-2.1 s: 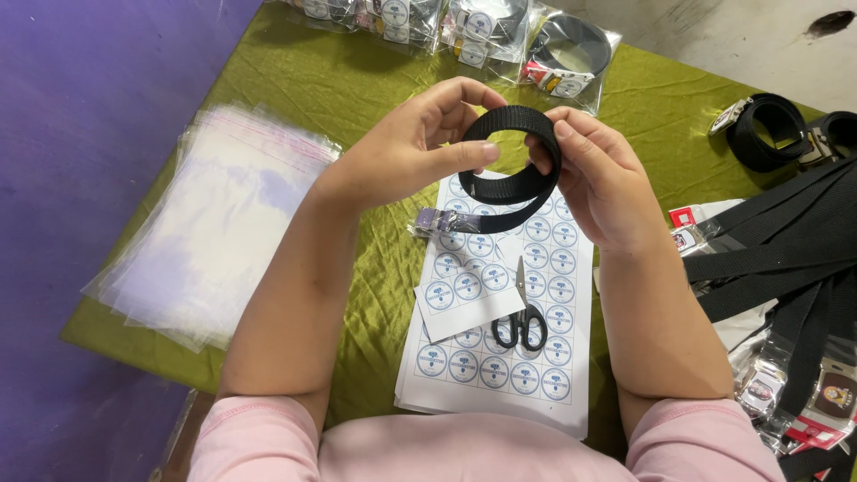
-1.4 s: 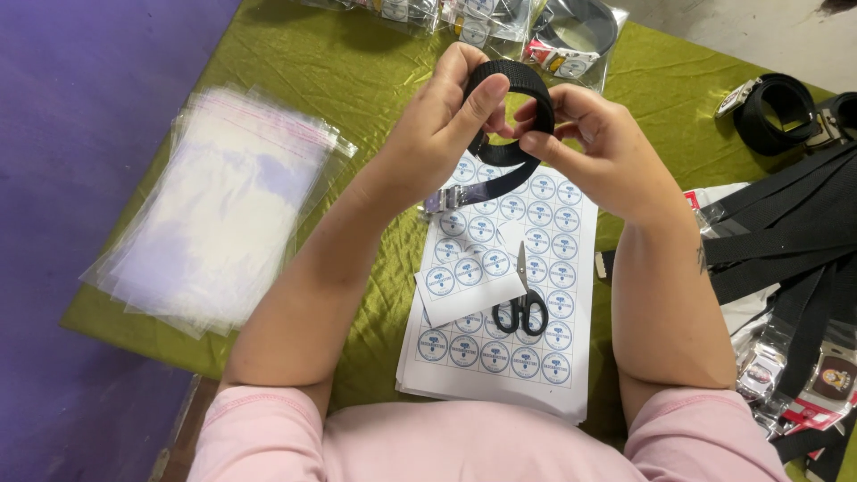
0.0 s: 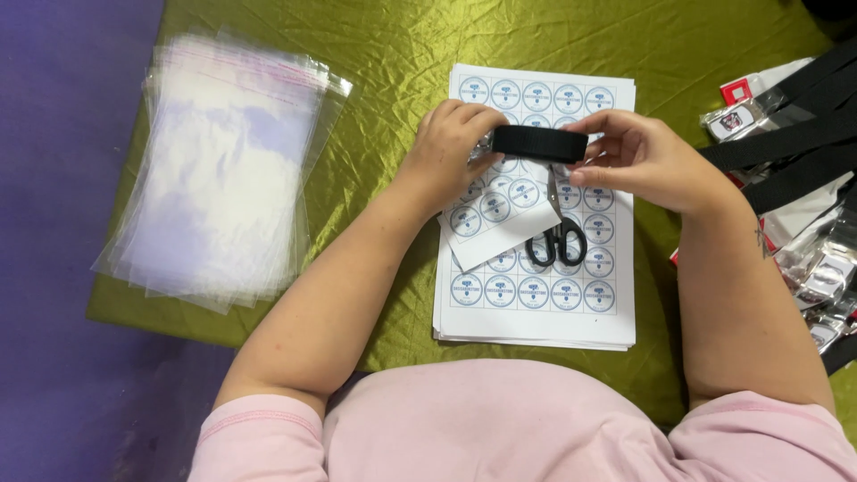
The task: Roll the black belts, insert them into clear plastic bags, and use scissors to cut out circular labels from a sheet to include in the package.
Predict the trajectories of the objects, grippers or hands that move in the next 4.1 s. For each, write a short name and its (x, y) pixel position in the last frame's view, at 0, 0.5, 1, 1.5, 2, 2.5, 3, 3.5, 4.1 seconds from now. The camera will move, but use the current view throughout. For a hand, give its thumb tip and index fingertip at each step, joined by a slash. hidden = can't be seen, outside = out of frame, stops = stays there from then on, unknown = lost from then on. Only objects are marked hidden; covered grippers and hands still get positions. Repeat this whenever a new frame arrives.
black belt with silver buckle: (538, 143) (527, 131) (538, 121) (539, 114) (531, 106) (546, 96) (513, 113) (525, 110) (538, 97)
left hand: (500, 158)/(505, 128) (478, 146)/(495, 131) (497, 145)/(507, 101) (511, 141)/(502, 120) (504, 159)/(513, 118) (534, 154)/(522, 116) (484, 147)/(506, 132) (319, 82)/(248, 54) (298, 70)/(241, 44)
right hand: (575, 179)/(565, 137) (557, 153)/(567, 119) (572, 146)/(553, 122) (538, 156)/(535, 140) (529, 169)/(534, 131) (553, 143)/(554, 128) (542, 146)/(549, 98) (533, 146)/(526, 132) (543, 135)/(539, 123)

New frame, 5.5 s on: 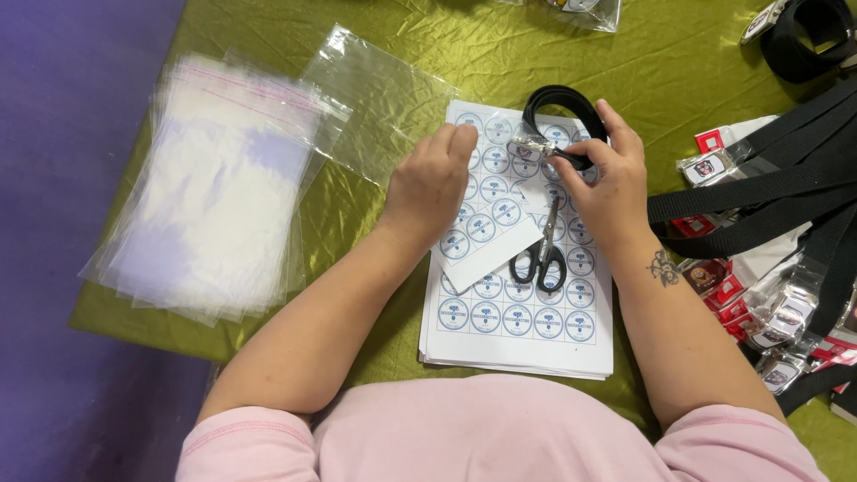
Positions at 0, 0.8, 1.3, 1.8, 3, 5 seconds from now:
black belt with silver buckle: (560, 127) (559, 122) (527, 154) (515, 142) (516, 158) (528, 142)
clear plastic bag: (388, 114) (382, 102) (454, 76) (456, 107) (505, 165) (525, 150)
left hand: (453, 161)/(465, 150) (421, 151)/(444, 126) (453, 151)/(497, 108) (521, 192)/(566, 171) (435, 168)/(515, 166) unknown
right hand: (556, 159)/(569, 153) (563, 150)/(576, 150) (539, 176)/(548, 173) (534, 178)/(544, 171) (510, 199)/(525, 171) (528, 178)/(533, 168)

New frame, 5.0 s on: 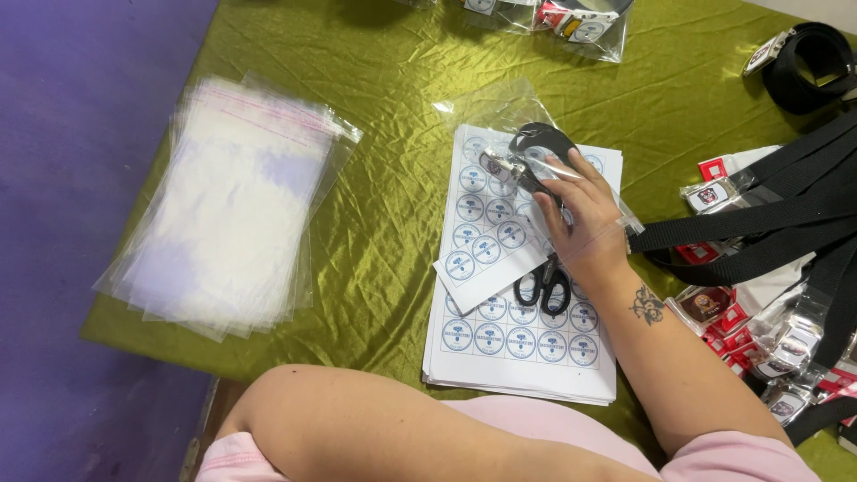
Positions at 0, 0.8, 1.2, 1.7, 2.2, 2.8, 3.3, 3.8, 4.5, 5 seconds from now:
black belt with silver buckle: (536, 158) (509, 171) (510, 163) (527, 163) (536, 174) (539, 171) (518, 167) (519, 171) (514, 175) (509, 182)
clear plastic bag: (533, 166) (517, 185) (508, 183) (521, 181) (530, 186) (539, 186) (512, 178) (508, 179) (507, 179) (498, 179)
right hand: (535, 192)/(540, 183) (505, 225)/(507, 192) (505, 226)/(511, 187) (521, 208)/(529, 194) (524, 218)/(537, 189) (531, 211)/(548, 182) (511, 215)/(517, 197) (510, 221)/(514, 184) (504, 228)/(504, 186) (505, 226)/(506, 196)

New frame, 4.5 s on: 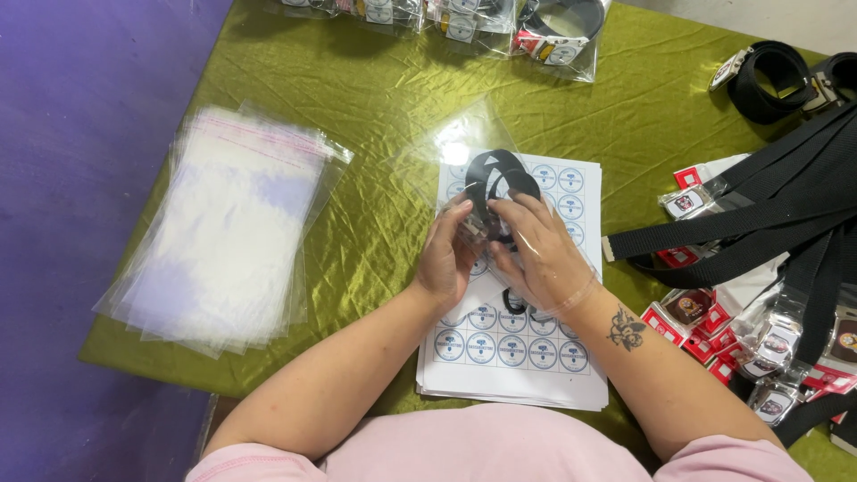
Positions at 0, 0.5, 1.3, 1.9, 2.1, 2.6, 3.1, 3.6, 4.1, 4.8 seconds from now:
black belt with silver buckle: (499, 194) (494, 201) (480, 178) (483, 177) (490, 177) (499, 171) (493, 173) (490, 148) stops
clear plastic bag: (493, 198) (483, 198) (499, 203) (506, 209) (522, 209) (535, 215) (536, 193) (545, 161) (538, 160) (538, 160)
black-handled scissors: (528, 297) (528, 297) (528, 297) (528, 297) (528, 297) (528, 297) (528, 297) (528, 297) (528, 297) (567, 263)
cut strip of circular labels: (479, 291) (479, 291) (479, 291) (479, 291) (479, 291) (479, 291) (479, 291) (479, 291) (479, 291) (489, 225)
left hand: (468, 201)/(477, 192) (446, 193)/(467, 177) (497, 219)/(497, 198) (421, 176)/(459, 168) (452, 183)/(465, 178) (485, 206)/(478, 179) (452, 174)/(448, 160) (452, 173)/(454, 168) (501, 239)/(485, 212) (484, 281)/(455, 238)
right hand: (491, 244)/(490, 204) (492, 243)/(491, 214) (503, 229)/(497, 211) (494, 236)/(499, 205) (498, 232)/(510, 197) (504, 231)/(506, 214) (525, 211)/(522, 188) (619, 167)/(614, 148) (632, 174)/(632, 172) (583, 288)/(595, 270)

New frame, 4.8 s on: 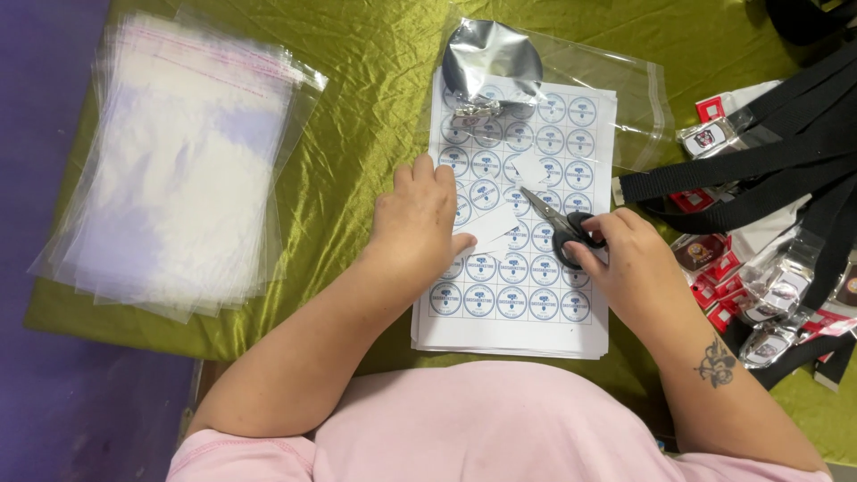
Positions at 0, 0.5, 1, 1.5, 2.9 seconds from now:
black-handled scissors: (565, 228) (572, 245) (535, 282) stops
cut strip of circular labels: (479, 214) (423, 121) (439, 122) (483, 149) (501, 162)
left hand: (469, 241)/(437, 193) (469, 183)/(470, 172) (468, 166)/(462, 176) (487, 187)/(480, 199) (502, 200)/(492, 211)
right hand: (576, 246)/(589, 226) (570, 292)/(552, 266) (549, 321)/(516, 299) (543, 318)/(518, 302) (539, 314)/(533, 302)

